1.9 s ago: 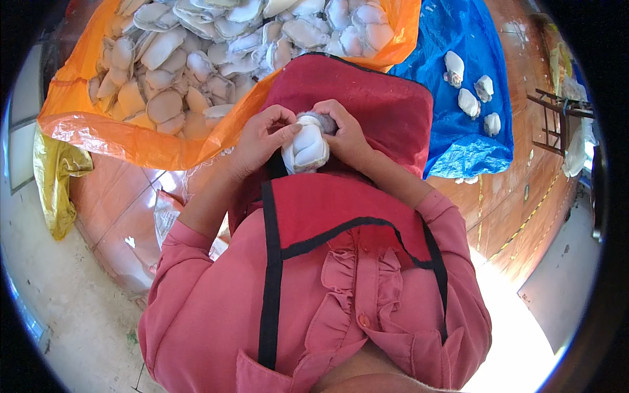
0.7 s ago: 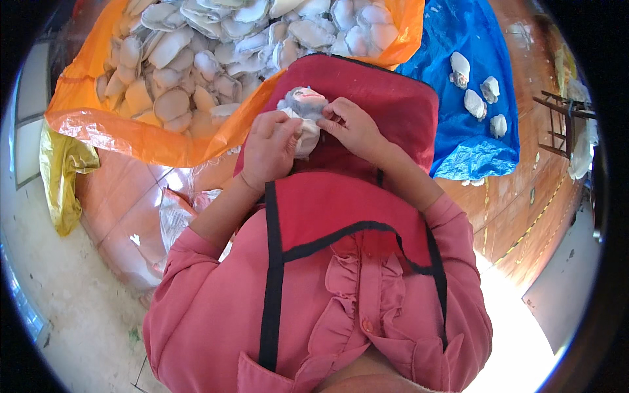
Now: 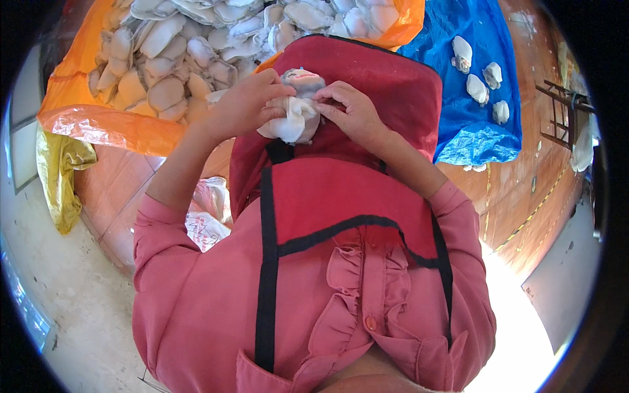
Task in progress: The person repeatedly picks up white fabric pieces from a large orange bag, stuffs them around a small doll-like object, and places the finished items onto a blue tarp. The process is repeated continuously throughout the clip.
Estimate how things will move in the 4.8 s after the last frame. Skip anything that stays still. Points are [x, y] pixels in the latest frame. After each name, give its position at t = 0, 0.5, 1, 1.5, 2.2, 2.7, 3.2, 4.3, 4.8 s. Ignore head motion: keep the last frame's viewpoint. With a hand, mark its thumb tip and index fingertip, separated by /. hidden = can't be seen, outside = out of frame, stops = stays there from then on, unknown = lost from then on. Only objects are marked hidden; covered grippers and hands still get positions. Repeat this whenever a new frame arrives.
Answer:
small grey plush doll with white fabric cover: [296, 106] [299, 105] [299, 107] [300, 108] [314, 118] [320, 119] [327, 116] [315, 101] [312, 91]
left hand: [281, 115]/[292, 94] [285, 110]/[297, 95] [285, 114]/[295, 96] [288, 107]/[298, 91] [304, 101]/[329, 83] [314, 95]/[322, 81] [317, 113]/[318, 99] [314, 67]/[312, 64] [308, 59]/[291, 51]
right hand: [319, 109]/[319, 101] [318, 115]/[319, 99] [316, 115]/[317, 98] [321, 113]/[318, 96] [325, 122]/[326, 104] [330, 122]/[337, 107] [344, 119]/[352, 107] [334, 110]/[340, 102] [315, 113]/[332, 92]

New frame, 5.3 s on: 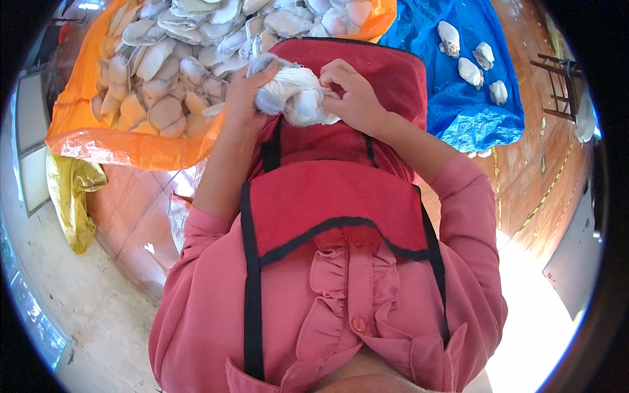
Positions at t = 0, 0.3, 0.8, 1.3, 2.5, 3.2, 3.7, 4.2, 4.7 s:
small grey plush doll with white fabric cover: [292, 92] [301, 85] [300, 127] [298, 125] [284, 119] [282, 122] [275, 116] [279, 112] [287, 114]
left hand: [271, 60]/[278, 60] [275, 64]/[290, 60] [298, 123]/[303, 96] [296, 105]/[294, 99] [280, 107]/[286, 93] [268, 113]/[274, 102] [265, 98]/[263, 87] [267, 96]/[257, 87] [282, 108]/[273, 85]
right hand: [327, 100]/[328, 87] [342, 86]/[343, 75] [323, 127]/[322, 117] [313, 127]/[316, 113] [298, 106]/[297, 93] [296, 135]/[292, 111] [297, 131]/[298, 116] [296, 111]/[304, 102] [303, 106]/[310, 100]

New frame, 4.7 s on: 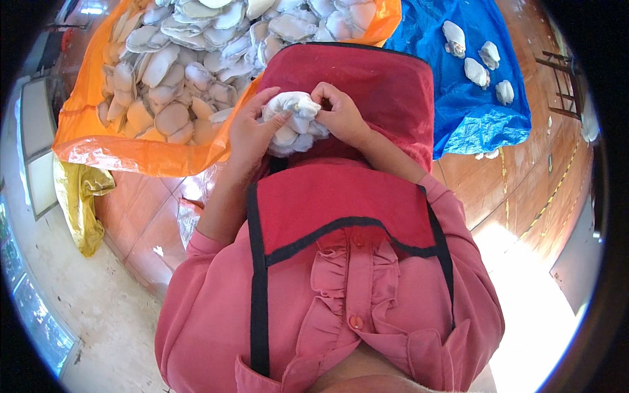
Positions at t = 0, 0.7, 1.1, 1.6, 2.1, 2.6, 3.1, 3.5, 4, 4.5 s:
small grey plush doll with white fabric cover: [293, 122] [298, 129] [290, 130] [283, 119] [272, 123] [282, 130] [273, 122] [270, 122] [289, 130] [290, 128]
left hand: [288, 117]/[278, 93] [300, 124]/[291, 93] [287, 112]/[292, 98] [274, 100]/[273, 82] [265, 109]/[273, 89] [281, 114]/[285, 97] [261, 101]/[272, 93] [261, 100]/[275, 95] [286, 125]/[280, 100] [281, 122]/[278, 100]
right hand: [309, 113]/[316, 107] [314, 129]/[317, 119] [307, 117]/[316, 110] [300, 116]/[303, 107] [300, 117]/[305, 108] [295, 106]/[303, 101] [300, 116]/[290, 104] [290, 115]/[293, 104] [299, 105]/[303, 100] [297, 106]/[301, 98]

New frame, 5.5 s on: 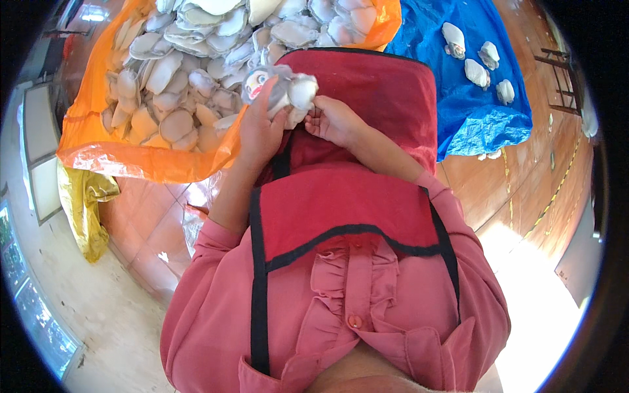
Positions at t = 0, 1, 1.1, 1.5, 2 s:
small grey plush doll with white fabric cover: [281, 93] [281, 116] [282, 113] stops
left hand: [284, 109]/[272, 79] [299, 128]/[290, 96] [297, 131]/[285, 98] [290, 130]/[275, 107] [287, 112]/[274, 95]
right hand: [309, 97]/[306, 99] [297, 109]/[296, 99] [301, 111]/[297, 103] [305, 116]/[301, 108] [306, 112]/[298, 109]

